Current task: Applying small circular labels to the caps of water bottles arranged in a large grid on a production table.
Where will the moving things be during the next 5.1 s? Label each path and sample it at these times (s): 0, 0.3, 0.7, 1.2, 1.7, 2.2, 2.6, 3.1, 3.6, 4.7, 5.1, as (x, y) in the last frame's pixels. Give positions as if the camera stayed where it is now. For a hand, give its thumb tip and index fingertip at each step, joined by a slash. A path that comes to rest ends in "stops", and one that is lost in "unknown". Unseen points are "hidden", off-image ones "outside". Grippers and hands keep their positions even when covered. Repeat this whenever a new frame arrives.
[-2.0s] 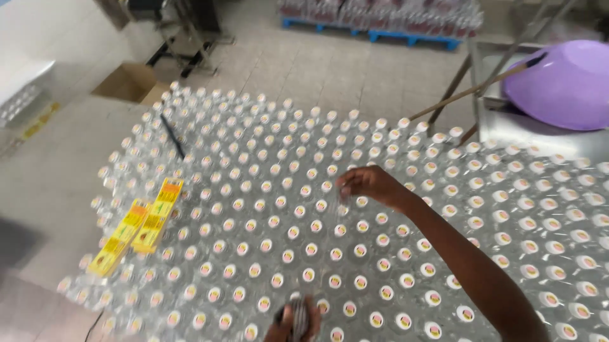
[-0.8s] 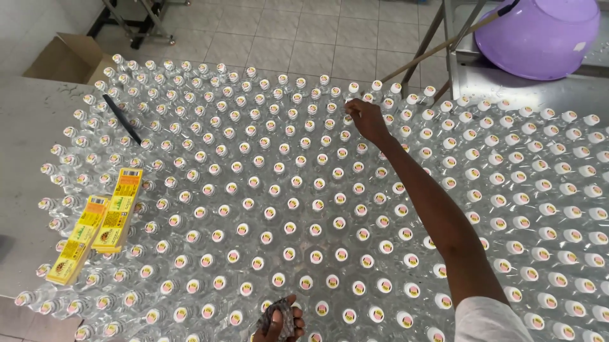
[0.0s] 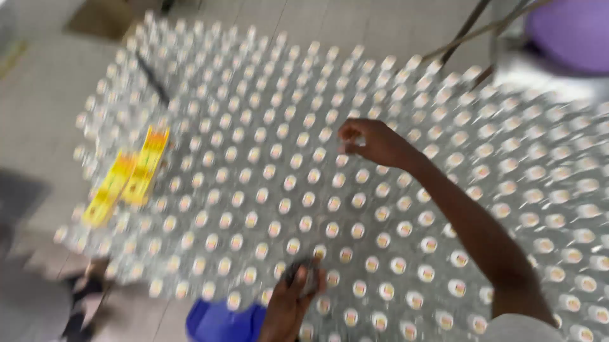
bundle of dark patterned plastic cap seals: (303, 276) (321, 274) (315, 279) (281, 285) (278, 289) (297, 281) (325, 277) (310, 286) (289, 289) (307, 282) (326, 267)
clear plastic cap seal: hidden hidden (375, 185) (440, 87) (436, 85) (436, 85) (436, 85) (436, 85) hidden hidden hidden
clear plastic cap seal: hidden hidden hidden hidden hidden hidden hidden (386, 109) (403, 81) hidden hidden
left hand: (303, 271)/(315, 260) (328, 269)/(343, 267) (318, 276)/(332, 267) (165, 78)/(166, 74) (164, 112)/(170, 109) (294, 275)/(310, 265) (332, 278)/(346, 269) (311, 281)/(324, 272) (289, 285)/(302, 275) (305, 277)/(319, 268) (328, 264)/(344, 259)
right hand: (343, 150)/(342, 139) (332, 273)/(321, 259) (367, 192)/(361, 182) (433, 92)/(425, 83) (420, 105)/(424, 103) (404, 123)/(403, 111) (344, 274)/(334, 262) (390, 111)/(384, 112) (404, 88)/(397, 84) (391, 110)/(383, 91) (333, 261)/(323, 250)

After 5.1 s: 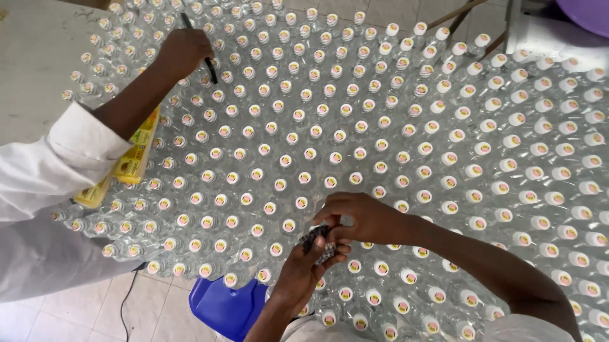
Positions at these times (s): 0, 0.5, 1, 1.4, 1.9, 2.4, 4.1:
bundle of dark patterned plastic cap seals: (319, 242) (306, 251) (282, 259) (278, 257) (278, 256) (277, 256) hidden
clear plastic cap seal: hidden (350, 126) (387, 26) (385, 43) (388, 31) (411, 33) hidden
left hand: (321, 239)/(337, 234) (307, 246)/(321, 239) (279, 253)/(295, 246) (275, 253)/(290, 244) stops
right hand: (326, 237)/(315, 226) (357, 130)/(351, 129) (388, 24)/(382, 20) (381, 46)/(384, 43) (383, 57)/(387, 42) (413, 42)/(408, 33) (403, 5)/outside

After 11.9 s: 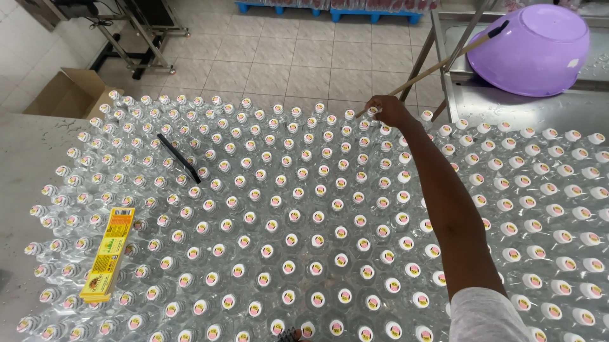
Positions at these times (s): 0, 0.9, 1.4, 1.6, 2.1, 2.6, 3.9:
bundle of dark patterned plastic cap seals: hidden hidden hidden hidden (313, 323) (316, 337) outside
clear plastic cap seal: hidden hidden hidden hidden (333, 315) (336, 314) (389, 131)
right hand: (371, 118)/(366, 106) (369, 112)/(364, 97) outside outside/(321, 331) (328, 301)/(315, 293) (332, 312)/(327, 309) (390, 139)/(391, 133)

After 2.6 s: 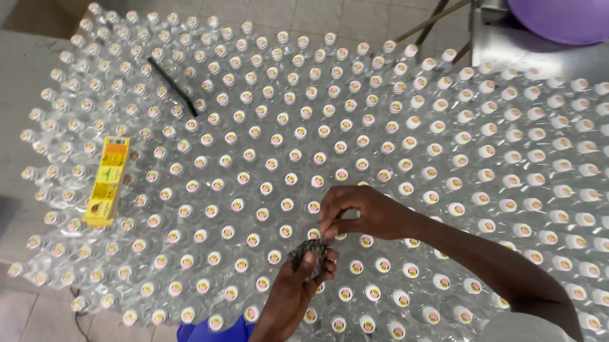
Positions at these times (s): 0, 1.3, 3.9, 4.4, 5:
bundle of dark patterned plastic cap seals: (309, 256) (272, 288) hidden hidden outside
clear plastic cap seal: (330, 236) (402, 64) (411, 49) (407, 49) hidden
left hand: (310, 251)/(329, 247) (268, 285)/(284, 272) unknown
right hand: (327, 234)/(322, 231) (402, 73)/(405, 67) (404, 51)/(410, 49) (404, 61)/(409, 25) (421, 91)/(417, 65)

